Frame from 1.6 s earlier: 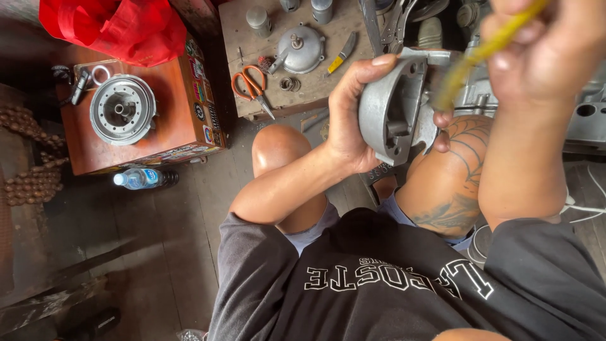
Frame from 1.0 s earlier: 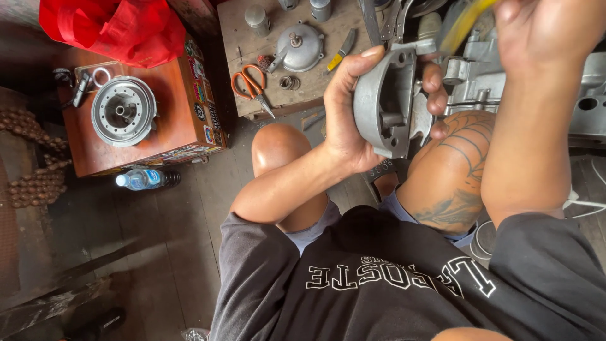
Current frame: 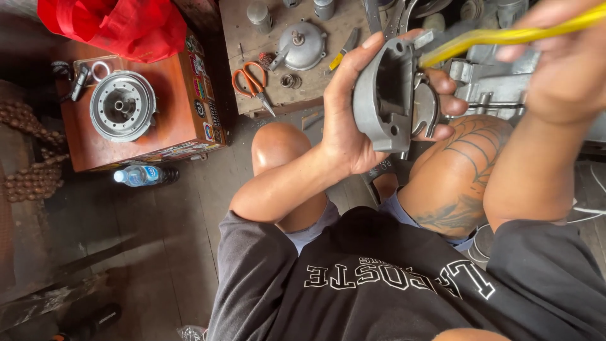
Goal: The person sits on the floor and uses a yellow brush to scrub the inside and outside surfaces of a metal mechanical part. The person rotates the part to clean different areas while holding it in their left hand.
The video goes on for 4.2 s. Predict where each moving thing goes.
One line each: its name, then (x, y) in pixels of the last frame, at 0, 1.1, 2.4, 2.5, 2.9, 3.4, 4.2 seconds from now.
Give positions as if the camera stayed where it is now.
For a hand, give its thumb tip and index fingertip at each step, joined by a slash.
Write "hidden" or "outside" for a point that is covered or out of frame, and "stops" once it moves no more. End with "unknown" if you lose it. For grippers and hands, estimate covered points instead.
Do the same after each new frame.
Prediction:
gray metal engine housing: (388, 94) (376, 87) (368, 96) (365, 96) (359, 87) (365, 95) (355, 91)
yellow brush: (511, 36) (513, 43) (441, 5) (441, 5) (467, 6) (461, 9) (451, 13)
left hand: (376, 35)/(424, 45) (354, 33)/(407, 38) (336, 45)/(398, 15) (334, 44)/(398, 15) (327, 36)/(393, 38) (336, 44)/(403, 14) (321, 39)/(404, 73)
right hand: (549, 20)/(533, 28) outside/(541, 40) outside/(536, 20) outside/(549, 17) outside/(516, 21) unknown

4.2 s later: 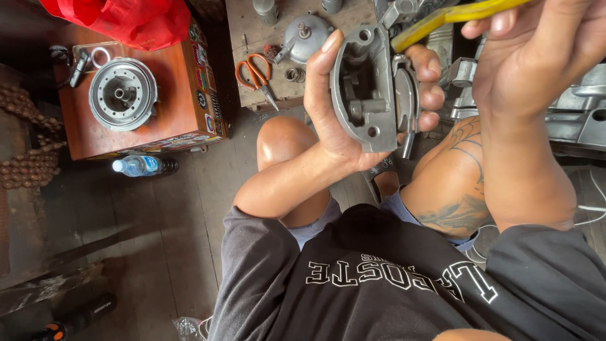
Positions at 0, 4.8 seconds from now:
yellow brush: (469, 11) (443, 17)
left hand: (336, 34)/(421, 72) (355, 53)/(453, 17)
right hand: outside/(531, 7) outside

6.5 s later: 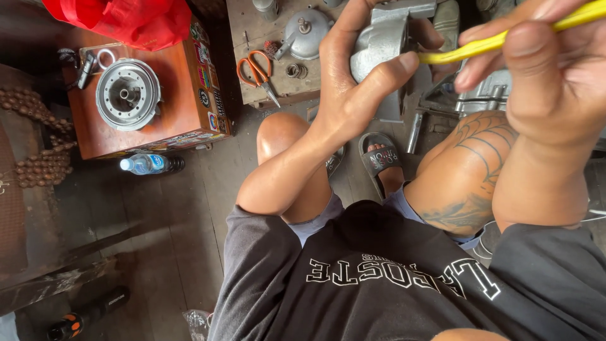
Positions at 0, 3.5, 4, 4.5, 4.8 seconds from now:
gray metal engine housing: (384, 51) (329, 71) (348, 100) (351, 107) (356, 106)
yellow brush: (502, 41) hidden hidden (419, 30) (437, 48)
left hand: (412, 52)/(409, 27) (310, 50)/(312, 32) (336, 45)/(367, 52) (339, 59)/(360, 57) (343, 58)/(369, 31)

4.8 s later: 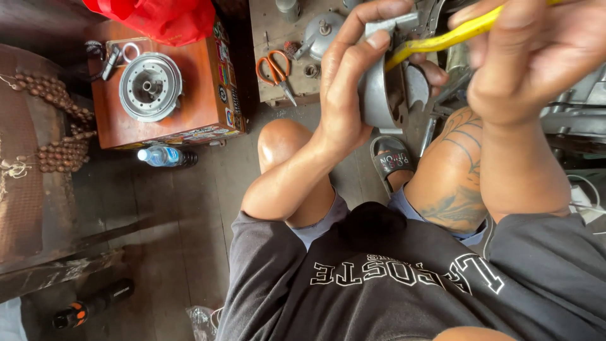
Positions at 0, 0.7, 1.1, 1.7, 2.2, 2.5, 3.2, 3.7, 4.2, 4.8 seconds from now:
gray metal engine housing: (386, 85) (391, 68) (394, 74) (398, 78) (400, 79) (396, 76) (391, 69) (399, 55) (393, 55) (401, 65)
yellow brush: (469, 30) outside (522, 3) (521, 8) (526, 5) (533, 5) (533, 22) (511, 39) (516, 30) (538, 5)
left hand: (379, 35)/(405, 11) (389, 16)/outside (398, 24)/(424, 4) (404, 27)/(429, 7) (405, 27)/(431, 8) (403, 25)/(429, 7) (396, 19)/outside (399, 13)/(406, 2) (390, 8)/(393, 6) (399, 16)/(400, 21)
right hand: outside/(480, 37) outside outside outside outside outside outside (514, 19)/(532, 9) (504, 19)/(523, 13) (477, 23)/(492, 20)

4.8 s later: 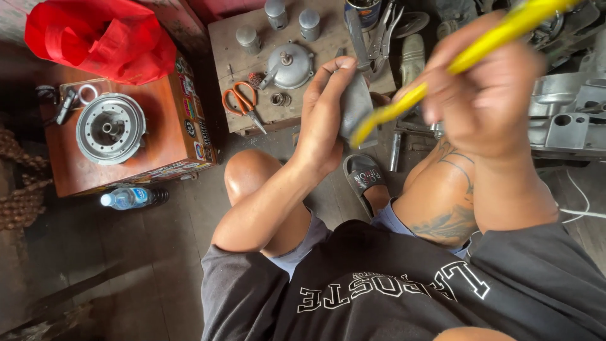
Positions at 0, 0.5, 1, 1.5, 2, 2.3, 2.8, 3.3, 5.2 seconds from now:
gray metal engine housing: (358, 104) (358, 102) (357, 100) (351, 97) (337, 95) (335, 94) (340, 87) (360, 78) (352, 93)
yellow brush: (464, 59) (461, 54) (465, 57) (470, 60) (468, 65) (456, 81) (435, 87) (429, 75) hidden
left hand: (350, 62)/(351, 65) (346, 58)/(352, 69) (341, 57)/(348, 71) (329, 55)/(343, 66) (306, 53)/(339, 74) (317, 48)/(336, 68) (299, 36)/(336, 59) (328, 62)/(318, 47) (342, 67)/(360, 80)
right hand: (416, 75)/(429, 69) (415, 69)/(427, 63) (414, 71)/(428, 66) (429, 65)/(444, 60) (440, 64)/(456, 56) (469, 67)/(489, 60) (440, 72)/(454, 59) (470, 41)/(433, 76) unknown

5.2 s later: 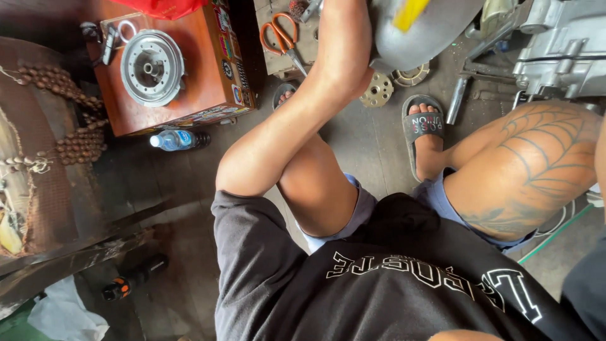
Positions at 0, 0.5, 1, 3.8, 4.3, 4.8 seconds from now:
gray metal engine housing: (421, 28) (429, 6) outside (481, 0) (479, 8) (478, 14)

